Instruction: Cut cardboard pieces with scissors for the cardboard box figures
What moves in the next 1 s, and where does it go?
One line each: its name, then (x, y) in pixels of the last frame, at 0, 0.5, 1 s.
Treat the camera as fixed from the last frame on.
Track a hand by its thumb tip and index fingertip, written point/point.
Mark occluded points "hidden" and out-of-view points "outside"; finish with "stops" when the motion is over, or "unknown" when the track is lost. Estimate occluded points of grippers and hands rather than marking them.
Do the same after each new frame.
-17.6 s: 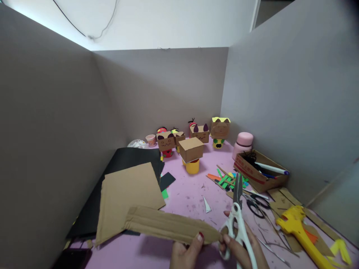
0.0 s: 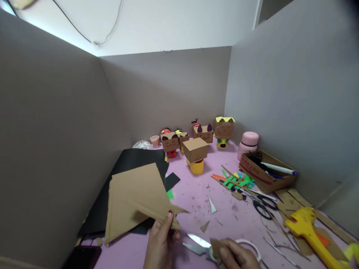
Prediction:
left hand: (171, 210)/(168, 219) (179, 222)/(171, 212) unknown

